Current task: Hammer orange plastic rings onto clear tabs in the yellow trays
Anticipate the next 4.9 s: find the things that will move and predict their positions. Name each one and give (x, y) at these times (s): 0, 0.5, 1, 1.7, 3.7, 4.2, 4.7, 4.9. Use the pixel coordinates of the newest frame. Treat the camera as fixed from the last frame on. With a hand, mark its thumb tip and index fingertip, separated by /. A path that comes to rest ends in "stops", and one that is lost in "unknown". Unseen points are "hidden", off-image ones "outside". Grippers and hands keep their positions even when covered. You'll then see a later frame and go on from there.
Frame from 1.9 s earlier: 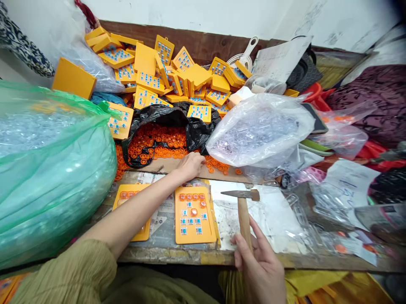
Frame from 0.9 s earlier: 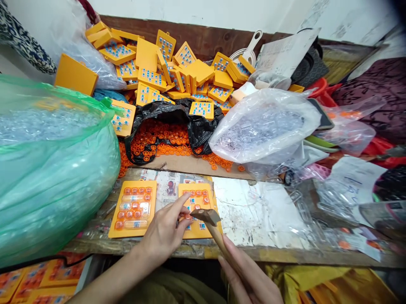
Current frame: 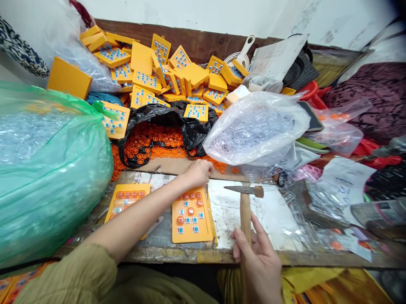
wooden-handled hammer: (246, 216) (237, 228) (213, 239) (243, 220) (243, 222) (229, 234) (215, 246) (239, 215)
orange plastic ring: hidden (183, 216) (185, 219) (183, 228) stops
orange plastic ring: hidden hidden hidden hidden (176, 184) (175, 230) stops
left hand: (207, 173)/(211, 176) (190, 211)/(196, 197) (187, 222)/(190, 205) (177, 163)/(175, 159) (178, 186)/(183, 178) (179, 232)/(184, 212) (177, 230)/(180, 213) (178, 232)/(178, 212)
right hand: (236, 227)/(250, 212) (234, 250)/(239, 229) (225, 267)/(218, 238) (235, 232)/(246, 216) (237, 240)/(247, 220) unknown

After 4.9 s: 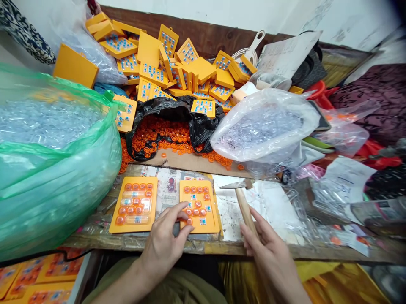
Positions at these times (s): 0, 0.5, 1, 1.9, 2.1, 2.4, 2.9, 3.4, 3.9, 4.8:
wooden-handled hammer: (245, 209) (233, 199) (246, 222) stops
yellow tray: (198, 206) (198, 207) (196, 210) (197, 213) (195, 212) (196, 213) (198, 215) (199, 218) (199, 219) (202, 221)
orange plastic ring: (189, 222) (189, 229) (188, 237) stops
clear plastic cover strip: hidden hidden hidden hidden (230, 160) (205, 213) (203, 219) (199, 225) hidden hidden
clear plastic cover strip: hidden hidden hidden hidden hidden hidden hidden (256, 195) (197, 206) (203, 212)
left hand: (187, 224)/(187, 205) (188, 209)/(179, 189) (201, 205)/(190, 190) (187, 196)/(188, 189) (188, 197)/(186, 188) (196, 206)/(186, 192) (200, 217)/(187, 196) (195, 202)/(192, 191) stops
right hand: (242, 225)/(245, 208) (224, 215)/(220, 201) (220, 202)/(218, 187) (237, 135)/(240, 129) (236, 159)/(232, 156) (208, 215)/(206, 209) (211, 217)/(219, 204) (260, 196)/(261, 194) (205, 212)/(194, 214) (250, 179)/(254, 170)

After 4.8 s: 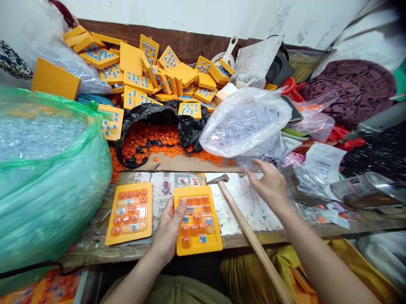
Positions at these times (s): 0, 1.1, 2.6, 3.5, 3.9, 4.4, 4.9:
yellow tray: (197, 220) (190, 202) (189, 218) (194, 208) (195, 208) (195, 206) (194, 205)
clear plastic cover strip: (249, 165) (199, 220) hidden hidden hidden hidden hidden
left hand: (188, 199)/(187, 193) (202, 224)/(181, 192) (199, 221)/(183, 193) (207, 229)/(187, 189) (182, 205)/(185, 191) (182, 207)/(181, 190) (181, 207)/(178, 191)
right hand: (238, 173)/(242, 165) (211, 219)/(208, 219) unknown

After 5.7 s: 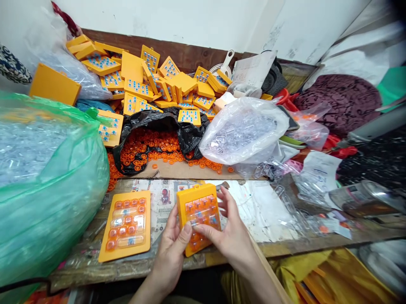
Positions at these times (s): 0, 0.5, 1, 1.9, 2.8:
yellow tray: (200, 219) (201, 221) (186, 228) (134, 233) (170, 234)
yellow tray: (126, 225) (126, 225) (126, 225) (140, 189) (171, 212)
left hand: (187, 220)/(177, 198) (187, 220)/(183, 200) (176, 206)/(172, 193) (119, 231)/(104, 207) (169, 243)/(163, 212)
right hand: (196, 219)/(218, 189) (195, 219)/(212, 193) (195, 213)/(200, 192) (141, 228)/(169, 192) (164, 255)/(177, 204)

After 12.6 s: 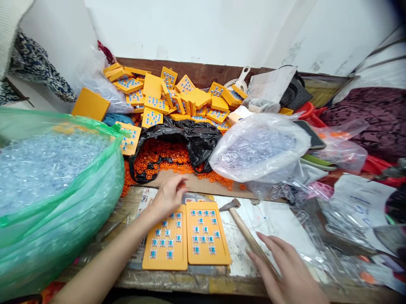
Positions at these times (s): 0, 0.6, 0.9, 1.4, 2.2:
wooden-handled hammer: (249, 236) (222, 231) (226, 229) (248, 229) (228, 231)
orange plastic ring: (185, 180) (193, 211) (193, 212) (193, 211) hidden
left hand: (184, 189)/(190, 183) (194, 212)/(195, 192) (195, 213)/(194, 190) (203, 181)/(206, 183) (200, 212)/(204, 194)
right hand: (253, 252)/(255, 237) (235, 249)/(223, 221) (234, 245)/(227, 220) (242, 240)/(249, 223) (239, 251)/(229, 225)

